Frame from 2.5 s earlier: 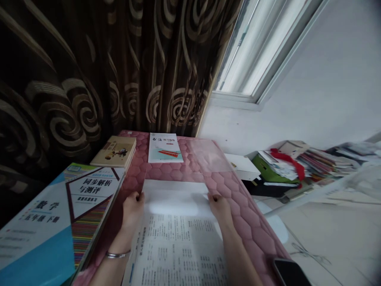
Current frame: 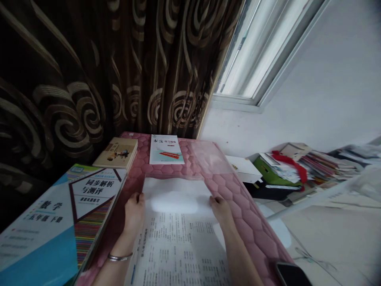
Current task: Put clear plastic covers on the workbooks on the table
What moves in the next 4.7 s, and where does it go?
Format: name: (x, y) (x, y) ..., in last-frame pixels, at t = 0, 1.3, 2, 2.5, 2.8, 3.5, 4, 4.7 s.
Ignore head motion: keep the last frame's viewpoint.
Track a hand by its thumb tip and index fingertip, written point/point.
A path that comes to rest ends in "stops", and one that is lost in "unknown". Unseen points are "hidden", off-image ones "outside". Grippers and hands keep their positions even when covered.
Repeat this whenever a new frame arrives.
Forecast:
left hand: (141, 194)/(144, 200) (144, 193)/(144, 199) (141, 195)/(143, 200) (142, 194)/(142, 199) (142, 194)/(144, 201) (142, 194)/(144, 199) (144, 192)/(143, 193) (144, 191)/(144, 191)

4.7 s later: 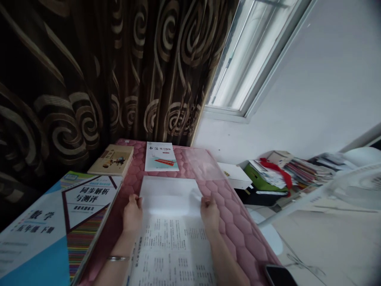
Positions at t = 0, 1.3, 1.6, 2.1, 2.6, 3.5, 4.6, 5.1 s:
Chinese workbook with clear plastic cover: (171, 222) (164, 234) (163, 236) (164, 235) (166, 231) stops

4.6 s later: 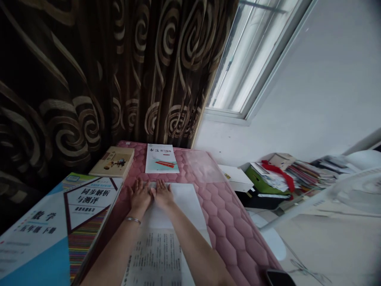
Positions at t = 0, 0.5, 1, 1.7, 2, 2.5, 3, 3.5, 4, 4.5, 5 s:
left hand: (150, 189)/(148, 181) (148, 191)/(146, 183) (140, 213)/(140, 205) (140, 213)/(138, 207) (139, 213)/(139, 210) (141, 211)/(139, 208) (146, 214)/(149, 206) (201, 218)/(196, 204) (201, 218)/(195, 204) (201, 218)/(195, 204) (183, 205)/(182, 193)
right hand: (153, 187)/(158, 181) (183, 190)/(188, 184) unknown

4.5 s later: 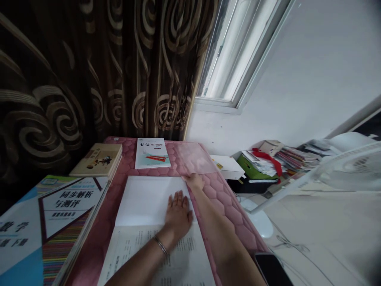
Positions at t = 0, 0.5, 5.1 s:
Chinese workbook with clear plastic cover: (156, 228) (156, 228) (146, 224)
left hand: (191, 211)/(186, 197) (173, 200)/(172, 187) (118, 224)/(125, 209)
right hand: (184, 177)/(190, 179) (185, 192)/(181, 188) (125, 225)/(121, 208)

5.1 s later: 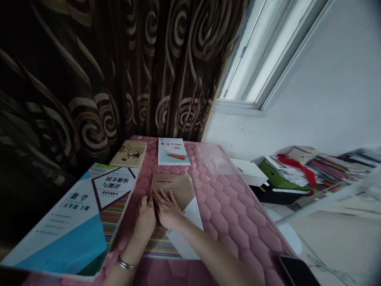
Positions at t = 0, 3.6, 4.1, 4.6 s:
Chinese workbook with clear plastic cover: (172, 211) (171, 208) (178, 204) (180, 206)
left hand: (148, 208)/(152, 197) (178, 185)/(175, 186) (204, 201)/(196, 198) (194, 214)/(191, 199)
right hand: (155, 208)/(151, 195) (178, 184)/(169, 180) unknown

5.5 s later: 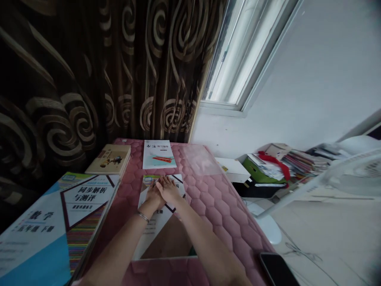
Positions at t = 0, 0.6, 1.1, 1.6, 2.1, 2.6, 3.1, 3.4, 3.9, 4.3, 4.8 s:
Chinese workbook with clear plastic cover: (165, 212) (163, 212) (164, 212) (163, 213) (164, 211) (168, 198) stops
left hand: (167, 194)/(169, 182) (143, 187)/(142, 179) (152, 230)/(155, 212) (146, 228)/(148, 213) (138, 211)/(140, 201) (144, 201)/(147, 193) (139, 214)/(142, 208) (138, 228)/(143, 216) (137, 229)/(147, 223) (158, 238)/(162, 231) (141, 234)/(147, 227)
right hand: (157, 183)/(160, 177) (170, 182)/(175, 176) (158, 236)/(161, 216) (181, 233)/(181, 218) (186, 202)/(184, 210) (187, 192)/(187, 194) (195, 210)/(192, 208) (193, 224)/(189, 219) (193, 225)/(188, 220) (167, 243)/(167, 235) (193, 234)/(190, 231)

